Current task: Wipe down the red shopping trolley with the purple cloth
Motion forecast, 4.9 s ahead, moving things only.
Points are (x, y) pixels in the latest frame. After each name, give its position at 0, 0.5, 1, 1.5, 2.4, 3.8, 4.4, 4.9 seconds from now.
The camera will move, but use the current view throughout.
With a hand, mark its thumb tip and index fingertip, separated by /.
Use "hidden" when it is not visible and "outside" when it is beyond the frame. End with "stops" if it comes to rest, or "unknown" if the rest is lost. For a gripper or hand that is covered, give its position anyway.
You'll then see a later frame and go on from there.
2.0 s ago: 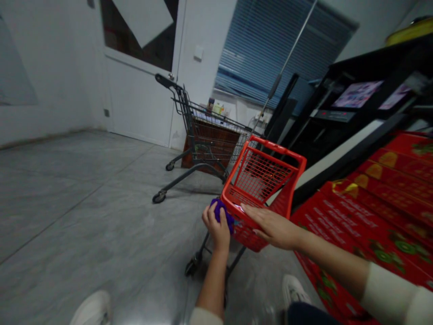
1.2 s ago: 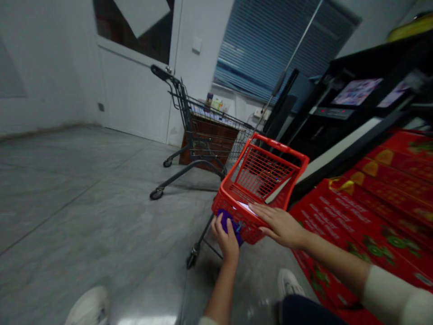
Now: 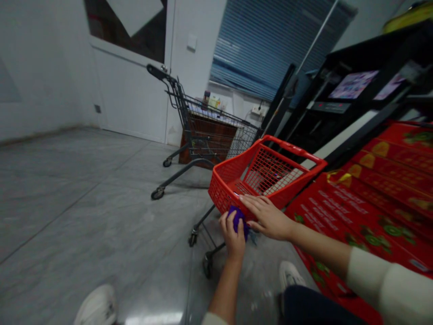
red shopping trolley: (257, 185) (258, 185) (259, 185) (261, 184) (279, 201) (294, 222) (301, 223) (303, 224)
purple cloth: (239, 221) (235, 222) (220, 217) (222, 211) (214, 196) (240, 208) (245, 217) (257, 220)
left hand: (237, 218)/(234, 210) (234, 221)/(230, 213) (217, 213)/(213, 206) (223, 209)/(218, 202) (215, 195)/(210, 189) (241, 207)/(236, 200) (242, 216)/(238, 208) (259, 220)/(257, 210)
right hand: (247, 223)/(239, 198) (243, 228)/(238, 199) (229, 219)/(223, 193) (245, 197)/(234, 184) (243, 209)/(232, 187) (267, 222)/(247, 206) (289, 236)/(266, 226) (300, 239)/(274, 229)

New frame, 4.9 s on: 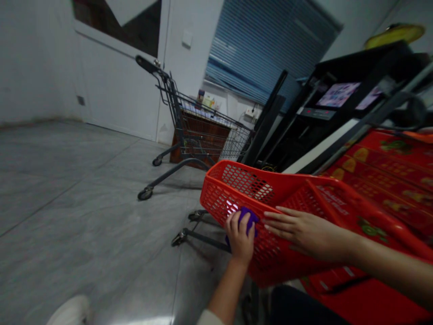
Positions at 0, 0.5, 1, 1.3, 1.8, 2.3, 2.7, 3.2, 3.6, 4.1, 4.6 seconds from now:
red shopping trolley: (291, 226) (295, 224) (289, 219) (289, 221) (285, 219) (283, 218) (282, 215) (282, 209) (281, 212) (287, 209) (301, 218)
purple cloth: (246, 221) (260, 229) (267, 239) (262, 234) (257, 241) (250, 236) (267, 236) (280, 233) (288, 244) (297, 243) (311, 239)
left hand: (249, 222)/(247, 212) (263, 231)/(263, 221) (270, 241)/(270, 231) (266, 236)/(265, 226) (260, 246)/(258, 236) (252, 241)/(249, 231) (271, 240)/(271, 230) (285, 238)/(287, 227) (294, 246)/(297, 236) (306, 250)/(313, 243) (316, 243)/(322, 233)
right hand: (287, 240)/(263, 230) (300, 250)/(277, 231) (298, 263)/(281, 238) (296, 272)/(284, 245) (292, 273)/(279, 248) (291, 273)/(277, 252) (314, 259)/(297, 237) (325, 252)/(315, 233) (332, 246)/(327, 223) (345, 240)/(344, 214) (356, 245)/(343, 219)

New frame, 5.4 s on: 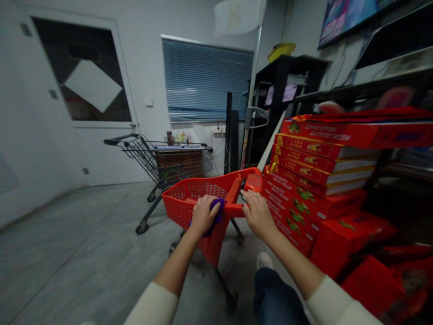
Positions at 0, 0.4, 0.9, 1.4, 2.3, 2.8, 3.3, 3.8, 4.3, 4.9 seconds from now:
red shopping trolley: (213, 209) (211, 211) (218, 215) (213, 214) (209, 216) (203, 220) (197, 224) (202, 225) stops
purple cloth: (215, 211) (212, 213) (212, 212) (189, 214) (162, 206) (158, 230) (138, 231) (156, 230) (159, 230) (155, 228)
left hand: (221, 203)/(221, 200) (217, 201)/(217, 199) (219, 200)/(220, 200) (201, 201)/(203, 202) (188, 198)/(187, 196) (178, 207)/(177, 206) (173, 207)/(171, 205) (187, 203)/(183, 202) (193, 197)/(184, 198) (190, 198)/(186, 199)
right hand: (244, 204)/(240, 190) (229, 208)/(225, 193) (240, 194)/(234, 187) (217, 200)/(215, 191) (209, 199)/(211, 194) (205, 200)/(207, 195) (197, 200)/(198, 193) (205, 200)/(204, 191) (201, 200)/(202, 191) (201, 200)/(201, 190)

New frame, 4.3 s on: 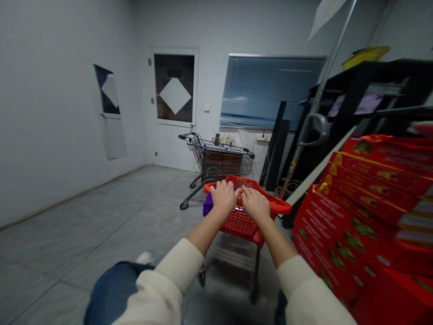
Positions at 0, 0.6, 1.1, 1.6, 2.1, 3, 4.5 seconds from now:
purple cloth: (210, 203) (207, 201) (210, 202) (207, 199) (205, 192) (211, 198) (211, 203)
left hand: (237, 188)/(229, 187) (235, 188)/(230, 189) (236, 188)/(232, 188) (232, 186)/(229, 186) (230, 183)/(226, 184) (240, 189)/(236, 189) (238, 194)/(236, 193)
right hand: (243, 193)/(243, 186) (242, 193)/(243, 186) (242, 193)/(242, 185) (251, 201)/(252, 189) (243, 201)/(247, 188) (251, 202)/(248, 191) (241, 203)/(247, 188)

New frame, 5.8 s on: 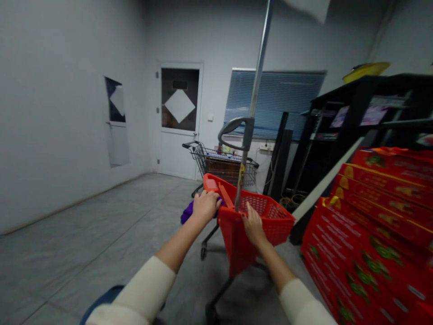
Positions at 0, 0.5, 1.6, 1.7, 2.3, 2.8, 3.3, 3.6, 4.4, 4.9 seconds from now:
red shopping trolley: (249, 226) (249, 225) (249, 228) (249, 228) (248, 238) (245, 238) (242, 238) (242, 235) (243, 233) (242, 214)
purple cloth: (191, 210) (184, 212) (195, 206) (195, 199) (197, 187) (198, 173) (193, 161) (189, 146) (188, 134) (190, 120)
left hand: (221, 200)/(219, 201) (209, 195)/(207, 192) (215, 203)/(221, 194) (216, 199)/(221, 190) (213, 194)/(219, 186) (213, 183)/(219, 176) (211, 171)/(219, 164) (212, 158)/(220, 153) (211, 144)/(220, 139) (212, 132)/(222, 127)
right hand: (242, 214)/(246, 203) (226, 214)/(227, 205) (223, 218)/(224, 206) (223, 219)/(224, 207) (215, 236)/(219, 213) (208, 216)/(200, 196) (212, 208)/(200, 193) (213, 196)/(201, 184) (213, 178)/(200, 167) (213, 170)/(199, 159)

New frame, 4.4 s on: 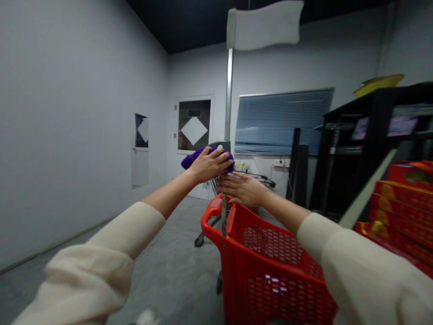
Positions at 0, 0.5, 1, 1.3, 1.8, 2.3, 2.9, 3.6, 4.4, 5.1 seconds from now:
red shopping trolley: (265, 266) (262, 243) (260, 228) (260, 227) (260, 226) (260, 228) (256, 226) (252, 224) (249, 227) (254, 237)
purple cloth: (204, 159) (206, 147) (208, 134) (207, 140) (208, 138) (203, 146) (202, 154) (199, 165) (215, 194) (211, 201)
left hand: (225, 167)/(234, 162) (226, 156)/(235, 151) (228, 144)/(234, 137) (226, 146)/(232, 140) (222, 143)/(229, 136) (217, 152)/(223, 145) (205, 157)/(209, 149) (205, 164)/(206, 156) (220, 195)/(224, 186) (218, 209)/(222, 203)
right hand: (228, 201)/(216, 190) (228, 192)/(214, 182) (229, 183)/(215, 170) (227, 180)/(215, 164) (227, 183)/(213, 168) (226, 190)/(213, 176) (222, 186)/(211, 167) (221, 172)/(213, 152) (226, 169)/(216, 155) (226, 191)/(217, 181)

